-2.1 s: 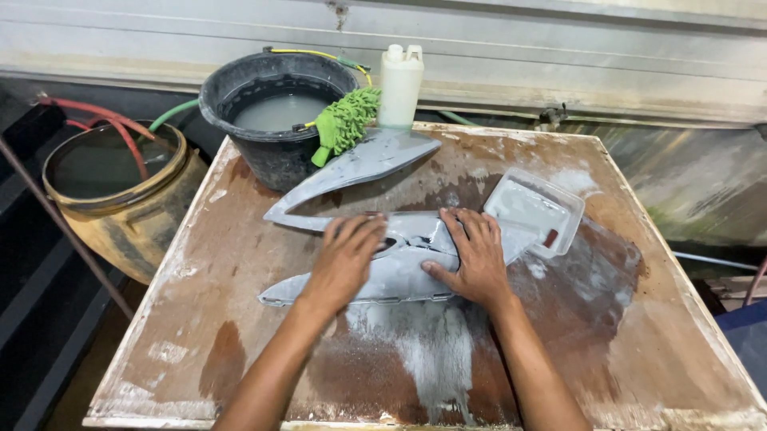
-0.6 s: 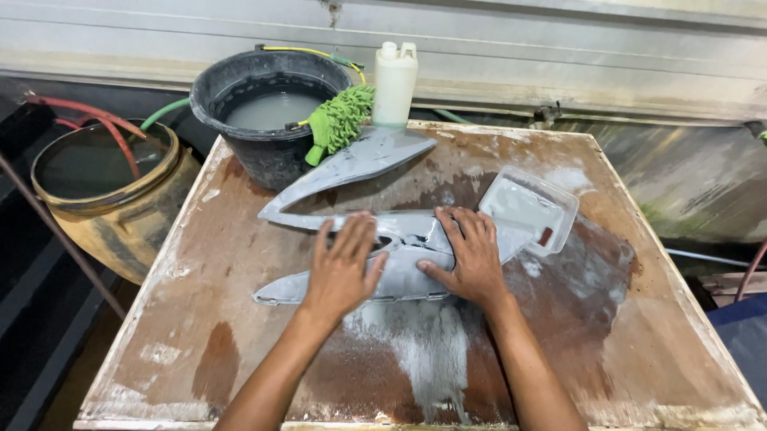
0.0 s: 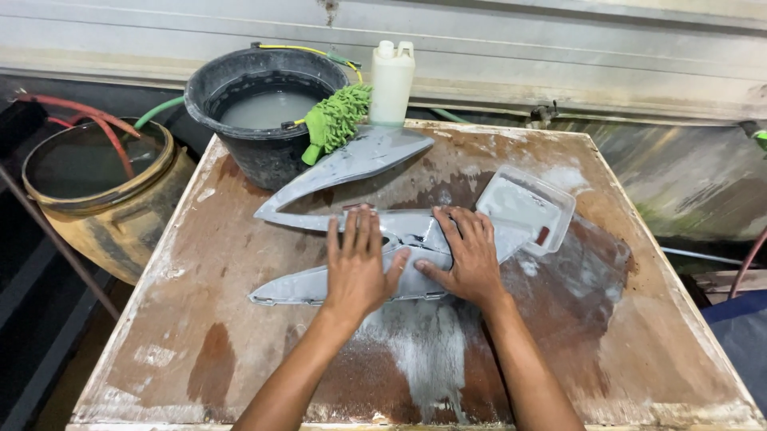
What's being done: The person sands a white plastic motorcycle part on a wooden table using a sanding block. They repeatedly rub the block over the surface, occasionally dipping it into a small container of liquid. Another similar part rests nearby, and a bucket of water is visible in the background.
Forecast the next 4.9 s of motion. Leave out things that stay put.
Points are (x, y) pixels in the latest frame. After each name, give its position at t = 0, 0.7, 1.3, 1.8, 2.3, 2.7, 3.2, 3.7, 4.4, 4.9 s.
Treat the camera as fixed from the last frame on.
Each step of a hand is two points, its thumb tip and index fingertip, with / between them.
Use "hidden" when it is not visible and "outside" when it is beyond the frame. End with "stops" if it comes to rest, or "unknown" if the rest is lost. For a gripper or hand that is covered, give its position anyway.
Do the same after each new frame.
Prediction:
small reddish sanding block: (358, 212) (396, 216) (357, 213) (370, 212) (387, 214) (401, 214) (401, 214) (396, 215) (396, 220) (400, 220)
left hand: (407, 249)/(376, 216) (416, 263)/(408, 226) (382, 255)/(370, 223) (392, 257)/(380, 226) (409, 259)/(397, 225) (431, 265)/(414, 229) (428, 259)/(414, 227) (427, 255)/(412, 219) (415, 259)/(405, 225) (421, 258)/(409, 224)

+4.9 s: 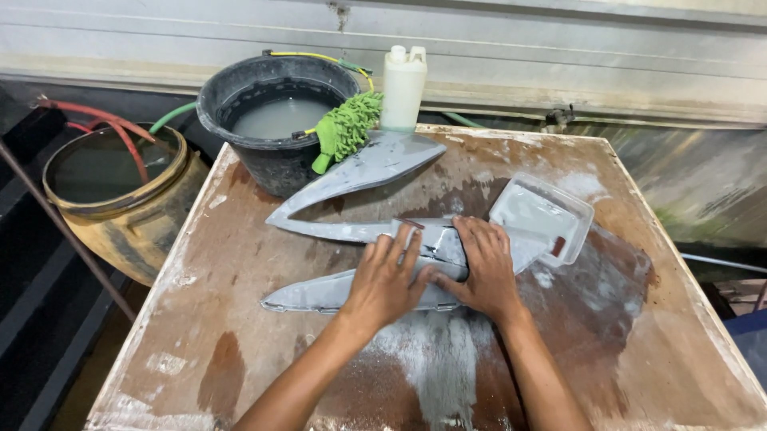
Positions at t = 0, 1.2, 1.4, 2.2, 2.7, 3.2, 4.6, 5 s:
small reddish sanding block: (407, 230) (382, 229) (381, 228) (399, 227) (420, 228) (412, 225) (384, 222) (423, 224)
left hand: (429, 269)/(416, 234) (383, 253)/(397, 237) (383, 248)/(400, 239) (400, 254)/(413, 239) (416, 253)/(430, 241) (415, 248)/(426, 236) (381, 247)/(393, 233) (421, 246)/(432, 236)

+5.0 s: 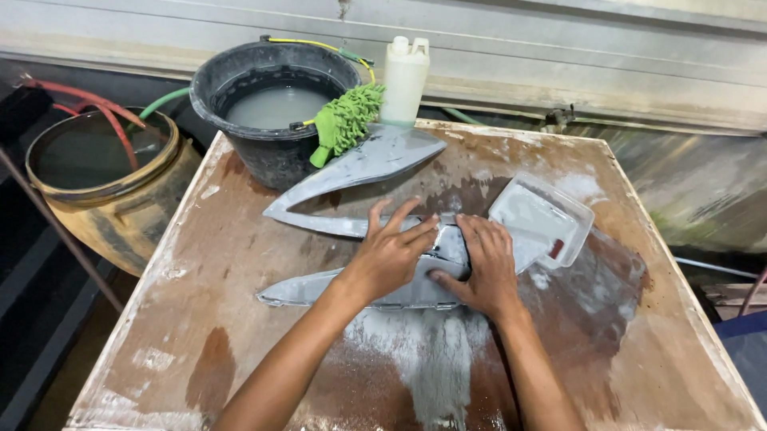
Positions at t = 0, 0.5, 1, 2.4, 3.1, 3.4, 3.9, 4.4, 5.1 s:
small reddish sanding block: (428, 223) (383, 222) (353, 219) (368, 217) (410, 232) (371, 224) (381, 226) (374, 226) (410, 234)
left hand: (424, 244)/(437, 235) (382, 245)/(397, 237) (353, 243)/(366, 231) (372, 240)/(379, 226) (403, 260)/(417, 247) (370, 251)/(383, 236) (376, 252)/(390, 237) (384, 250)/(387, 235) (414, 261)/(417, 250)
right hand: (431, 276)/(456, 216) (429, 275)/(456, 216) (429, 275)/(455, 215) (444, 279)/(465, 222) (450, 286)/(460, 226) (448, 279)/(462, 220) (433, 282)/(448, 221) stops

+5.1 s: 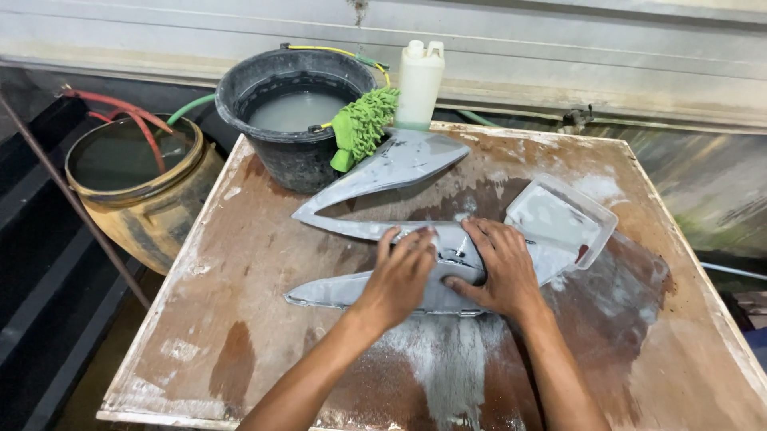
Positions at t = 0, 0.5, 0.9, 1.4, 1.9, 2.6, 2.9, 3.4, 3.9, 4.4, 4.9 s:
small reddish sanding block: (425, 233) (427, 234) (432, 238) (421, 228) (406, 225) (426, 239) (400, 228) (416, 235) (425, 245) (410, 233) (403, 228)
left hand: (429, 261)/(432, 249) (435, 269)/(440, 249) (433, 267)/(443, 253) (446, 274)/(432, 236) (394, 255)/(420, 235) (412, 273)/(440, 257) (400, 258)/(414, 235) (413, 270)/(432, 247) (421, 275)/(441, 256) (407, 255)/(426, 238) (403, 258)/(420, 231)

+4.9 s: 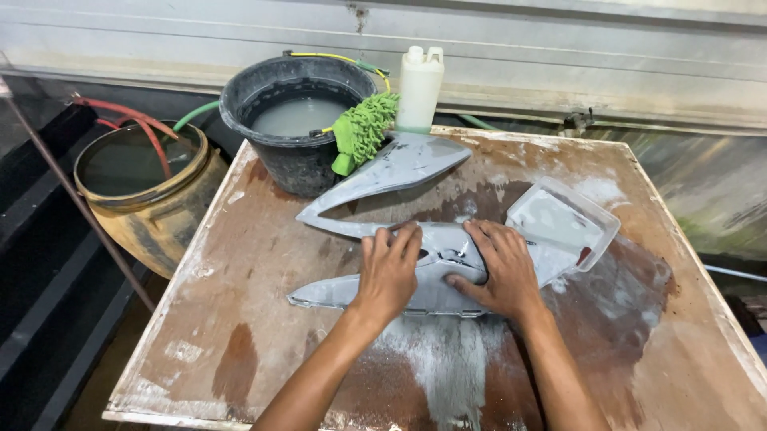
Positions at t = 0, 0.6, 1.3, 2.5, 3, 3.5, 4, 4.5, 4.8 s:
small reddish sanding block: (404, 229) (423, 238) (429, 244) (427, 239) (413, 225) (416, 228) (432, 243) (415, 235) (385, 225)
left hand: (404, 259)/(420, 232) (416, 264)/(438, 243) (425, 277)/(445, 251) (421, 271)/(441, 249) (412, 252)/(429, 229) (415, 257)/(434, 232) (432, 276)/(450, 252) (412, 268)/(429, 248) (380, 260)/(402, 241)

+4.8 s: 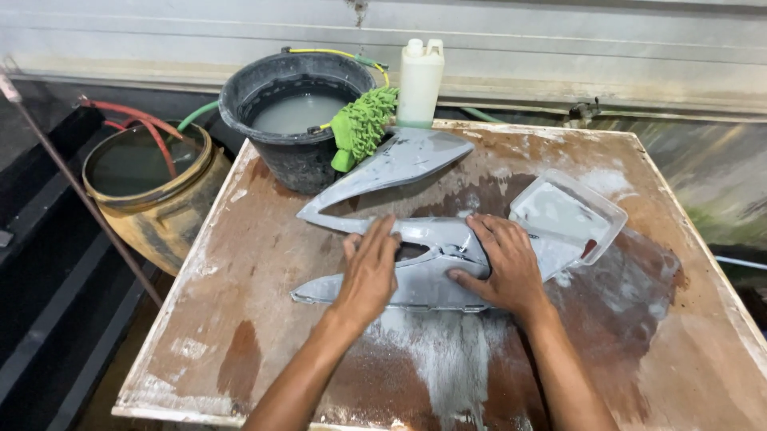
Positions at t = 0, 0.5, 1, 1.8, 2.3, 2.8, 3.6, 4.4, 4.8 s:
small reddish sanding block: (383, 223) (408, 230) (418, 234) (382, 227) (405, 230) (421, 233) hidden hidden hidden
left hand: (379, 258)/(400, 239) (412, 256)/(425, 239) (422, 260)/(437, 243) (384, 254)/(397, 229) (408, 257)/(422, 236) (421, 262)/(437, 240) (380, 246)/(388, 220) (383, 250)/(391, 224) (369, 244)/(377, 217)

